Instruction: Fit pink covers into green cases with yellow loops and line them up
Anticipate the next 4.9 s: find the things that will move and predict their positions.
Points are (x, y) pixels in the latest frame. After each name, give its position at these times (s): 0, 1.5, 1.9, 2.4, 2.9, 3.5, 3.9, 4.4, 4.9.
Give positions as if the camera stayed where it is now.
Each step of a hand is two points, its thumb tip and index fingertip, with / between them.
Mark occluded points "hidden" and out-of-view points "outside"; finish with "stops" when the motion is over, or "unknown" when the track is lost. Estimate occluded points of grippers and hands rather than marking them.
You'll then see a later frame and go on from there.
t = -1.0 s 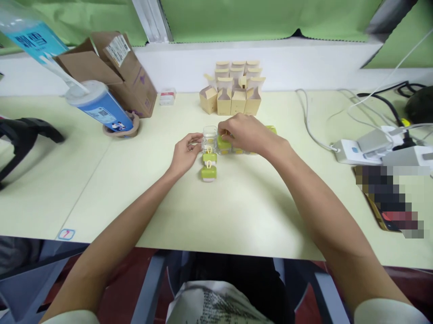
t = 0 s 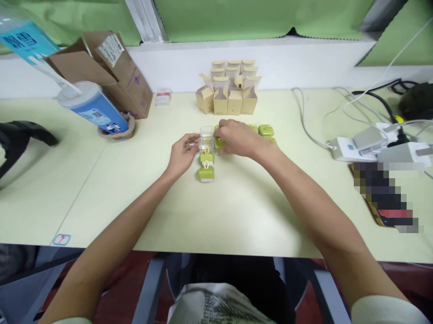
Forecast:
green case with yellow loop: (207, 158) (206, 158) (207, 156) (207, 122) (205, 131) stops
green case with yellow loop: (206, 174) (206, 174) (206, 174) (206, 174) (206, 174) (204, 173) (196, 151) (203, 141) (206, 143)
right hand: (225, 149)/(219, 140) (213, 151)/(202, 152) (215, 145)/(206, 152) (210, 111)/(201, 113) (208, 124)/(203, 125) (209, 178)/(206, 171) (201, 158)/(187, 154) (210, 144)/(199, 139) (210, 146)/(199, 140)

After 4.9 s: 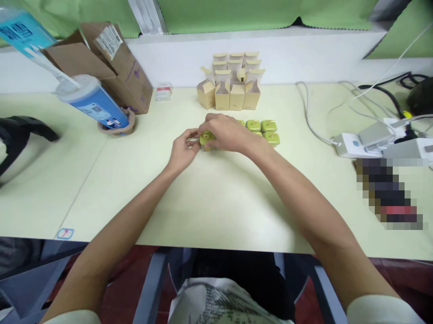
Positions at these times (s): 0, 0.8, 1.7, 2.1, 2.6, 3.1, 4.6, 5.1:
green case with yellow loop: hidden hidden (222, 139) (221, 138) (221, 152) (222, 144) stops
green case with yellow loop: hidden hidden (223, 126) (222, 126) (222, 138) (223, 129) stops
green case with yellow loop: hidden hidden (237, 125) (237, 125) (238, 137) (239, 126) (236, 130) (237, 129)
green case with yellow loop: hidden hidden (238, 137) (237, 138) (237, 151) (238, 143) stops
green case with yellow loop: (254, 137) (254, 137) (253, 137) (252, 136) (253, 149) (256, 141) stops
clear plastic cover: hidden hidden (238, 146) (237, 146) (237, 159) (238, 151) stops
left hand: (196, 145)/(201, 133) (196, 146)/(200, 131) (232, 155)/(229, 115) (228, 152)/(231, 118) (228, 165)/(229, 131) (226, 164)/(218, 95) (221, 157)/(210, 123) (220, 158)/(210, 126)
right hand: (211, 142)/(199, 136) (211, 134)/(206, 135) (236, 153)/(236, 117) (236, 150)/(236, 122) (236, 163)/(235, 132) (258, 128)/(251, 103) (252, 154)/(263, 114) (265, 134)/(268, 111)

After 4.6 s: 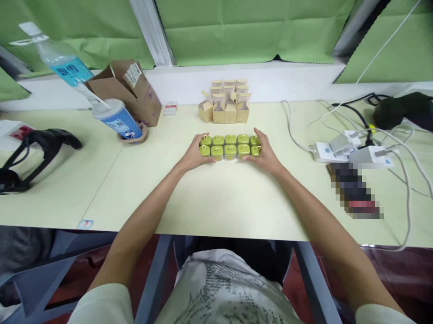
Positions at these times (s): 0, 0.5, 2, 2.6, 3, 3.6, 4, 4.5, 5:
left hand: (218, 161)/(209, 134) (217, 162)/(209, 136) (201, 128)/(209, 131) (223, 164)/(226, 123) (227, 161)/(236, 127) (231, 161)/(236, 126) (217, 164)/(225, 127) (205, 162)/(214, 126) (212, 163)/(203, 128)
right hand: (242, 158)/(253, 127) (252, 142)/(256, 125) (249, 142)/(254, 128) (244, 161)/(242, 124) (239, 160)/(230, 129) (258, 160)/(253, 147) (257, 162)/(247, 134) (256, 163)/(247, 144) (209, 129)/(209, 123)

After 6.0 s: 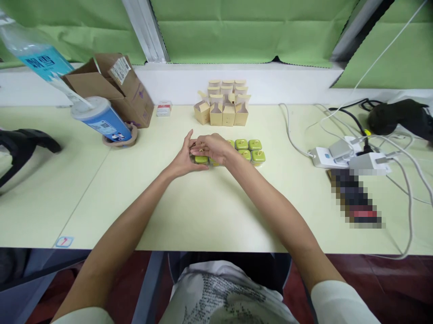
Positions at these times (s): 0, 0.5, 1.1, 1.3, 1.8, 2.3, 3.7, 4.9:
green case with yellow loop: (215, 157) (215, 157) (215, 157) (215, 157) (215, 160) (222, 148) (219, 211) (219, 211)
green case with yellow loop: (200, 147) (201, 137) (202, 190) stops
green case with yellow loop: (201, 159) (203, 160) (197, 211) stops
green case with yellow loop: (215, 145) (215, 145) (215, 145) (215, 145) (211, 143) (219, 130) (218, 193) (218, 193)
green case with yellow loop: (230, 144) (230, 144) (230, 144) (230, 144) (230, 144) (230, 144) (230, 144) (237, 169)
green case with yellow loop: (230, 157) (230, 157) (230, 157) (230, 157) (230, 157) (230, 157) (230, 157) (238, 187)
right hand: (193, 145)/(194, 142) (201, 140)/(200, 139) (210, 175)/(208, 162) (220, 134)/(218, 126) (211, 143)/(209, 139) (222, 131)/(224, 130) (233, 136)/(232, 129) (243, 172)/(238, 169)

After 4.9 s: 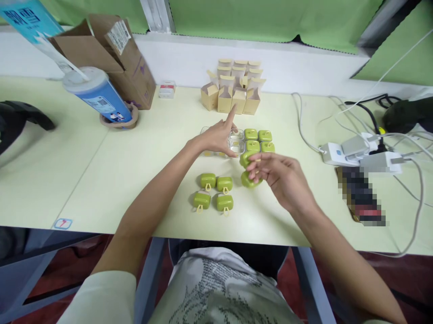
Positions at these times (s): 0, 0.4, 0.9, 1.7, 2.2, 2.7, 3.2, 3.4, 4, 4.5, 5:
green case with yellow loop: (249, 159) (245, 181) (242, 186) stops
green case with yellow loop: (251, 178) (247, 199) (247, 204) stops
green case with yellow loop: (251, 134) (251, 134) (251, 134) (251, 134) (252, 135) (265, 123) (266, 183) (268, 189) (263, 190) stops
green case with yellow loop: (252, 146) (252, 146) (252, 146) (252, 146) (257, 150) (269, 141) (265, 200) (267, 207) (263, 209) stops
left hand: (236, 158)/(239, 105) (234, 157)/(239, 103) (234, 157)/(238, 103) (247, 164)/(256, 105) (250, 158)/(255, 103) (246, 157)/(254, 102) (250, 160)/(261, 113) (249, 158)/(261, 113) (249, 158)/(262, 113) (252, 159)/(266, 113) (266, 155)/(277, 101)
right hand: (257, 163)/(251, 160) (251, 191)/(245, 184) (249, 218)/(250, 179) (260, 125)/(258, 113) (252, 132)/(247, 130) (272, 121)/(268, 121) (271, 193)/(266, 187) (276, 199)/(267, 194) (265, 211)/(264, 184) (293, 169)/(291, 156) (271, 131)/(265, 127)

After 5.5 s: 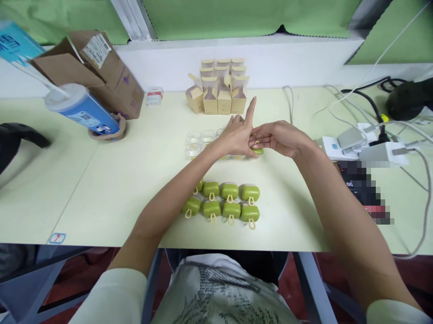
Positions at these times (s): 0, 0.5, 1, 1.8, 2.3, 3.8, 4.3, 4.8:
green case with yellow loop: (270, 131) (290, 128) (281, 197) (280, 198) (276, 193) (270, 193) stops
green case with yellow loop: (257, 149) (285, 154) (275, 215) (268, 215) stops
left hand: (256, 157)/(256, 98) (256, 159)/(260, 100) (206, 163)/(210, 148) (194, 215)/(193, 205) (191, 221)/(190, 201) (197, 141)/(206, 143) (204, 142)/(206, 144) (206, 141)/(207, 144)
right hand: (253, 135)/(253, 132) (304, 132)/(295, 132) (289, 211)/(281, 203) (269, 223)/(269, 209) (280, 193)/(276, 186) (257, 140)/(243, 141) (251, 144)/(243, 142) (245, 142)/(243, 143)

